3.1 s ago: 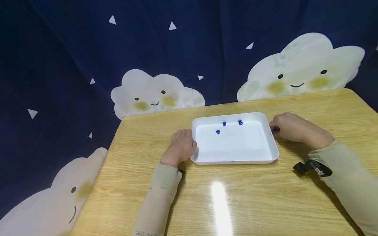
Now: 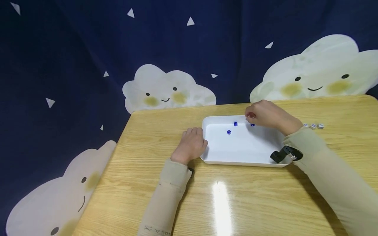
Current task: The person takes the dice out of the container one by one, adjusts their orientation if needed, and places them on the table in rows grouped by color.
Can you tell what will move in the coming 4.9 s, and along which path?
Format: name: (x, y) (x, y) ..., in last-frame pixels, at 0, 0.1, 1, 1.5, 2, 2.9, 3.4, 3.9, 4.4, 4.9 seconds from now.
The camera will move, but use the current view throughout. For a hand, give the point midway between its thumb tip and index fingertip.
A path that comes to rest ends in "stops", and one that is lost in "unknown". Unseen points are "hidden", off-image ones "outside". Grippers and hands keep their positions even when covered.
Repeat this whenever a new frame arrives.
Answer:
blue die with white pips: (252, 125) (252, 125) (253, 124) (257, 127) (257, 128) (256, 127) (257, 122) (264, 118) (270, 120) (275, 121)
right hand: (248, 120) (249, 120) (254, 126) (257, 130) (257, 131) (256, 130) (256, 125) (262, 122) (269, 124) (274, 124)

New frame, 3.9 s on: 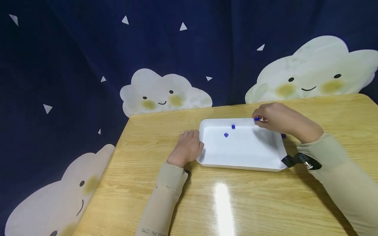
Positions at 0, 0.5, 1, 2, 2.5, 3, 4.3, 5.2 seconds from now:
blue die with white pips: (257, 119) (263, 121) (268, 122) (285, 121) (288, 124) (290, 131) (290, 136) (290, 136)
right hand: (256, 122) (262, 124) (268, 125) (284, 124) (288, 127) (291, 133) (275, 125) (250, 120)

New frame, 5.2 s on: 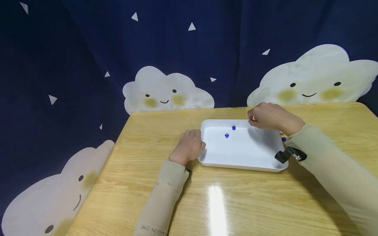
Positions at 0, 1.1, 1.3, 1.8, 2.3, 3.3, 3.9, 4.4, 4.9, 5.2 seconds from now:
blue die with white pips: (227, 136) (227, 136) (227, 136) (226, 136) (226, 135) (227, 134) (227, 135) (227, 134) (228, 129) (230, 125)
right hand: (253, 122) (231, 130) (228, 131) (227, 132) (225, 138) (226, 139) (227, 138) (227, 138) (227, 132) (229, 128)

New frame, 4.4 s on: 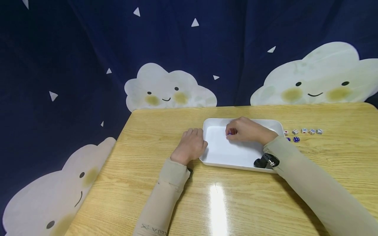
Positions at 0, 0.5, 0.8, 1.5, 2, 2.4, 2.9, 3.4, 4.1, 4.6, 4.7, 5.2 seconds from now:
blue die with white pips: (229, 134) (231, 129) (233, 125) (251, 118) (262, 121) (269, 121) (278, 123) (288, 123) (294, 124) (296, 126) (297, 127) (301, 131)
right hand: (229, 137) (229, 131) (232, 127) (249, 122) (259, 124) (268, 125) (275, 126) (285, 126) (291, 127) (295, 128) (296, 129) (300, 134)

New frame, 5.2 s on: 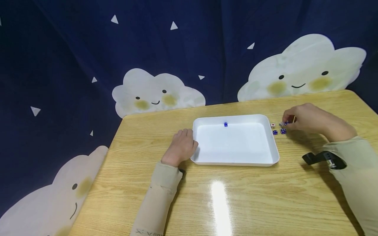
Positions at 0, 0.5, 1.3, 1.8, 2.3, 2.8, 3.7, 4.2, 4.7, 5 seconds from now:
blue die with white pips: (285, 123) (288, 128) (291, 133) stops
right hand: (285, 126) (289, 129) (289, 129) (265, 121) (244, 116) (232, 121) (224, 127) (226, 129) (227, 131) (228, 131)

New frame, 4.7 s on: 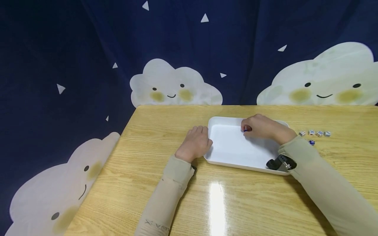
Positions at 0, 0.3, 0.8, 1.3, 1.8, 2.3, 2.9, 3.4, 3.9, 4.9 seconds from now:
blue die with white pips: (245, 130) (246, 130) (254, 127) (266, 124) (278, 123) (286, 127) (294, 128) (301, 129) (308, 130) (317, 133)
right hand: (245, 133) (246, 134) (253, 130) (265, 127) (276, 126) (285, 129) (291, 130) (298, 131) (306, 133) (315, 136)

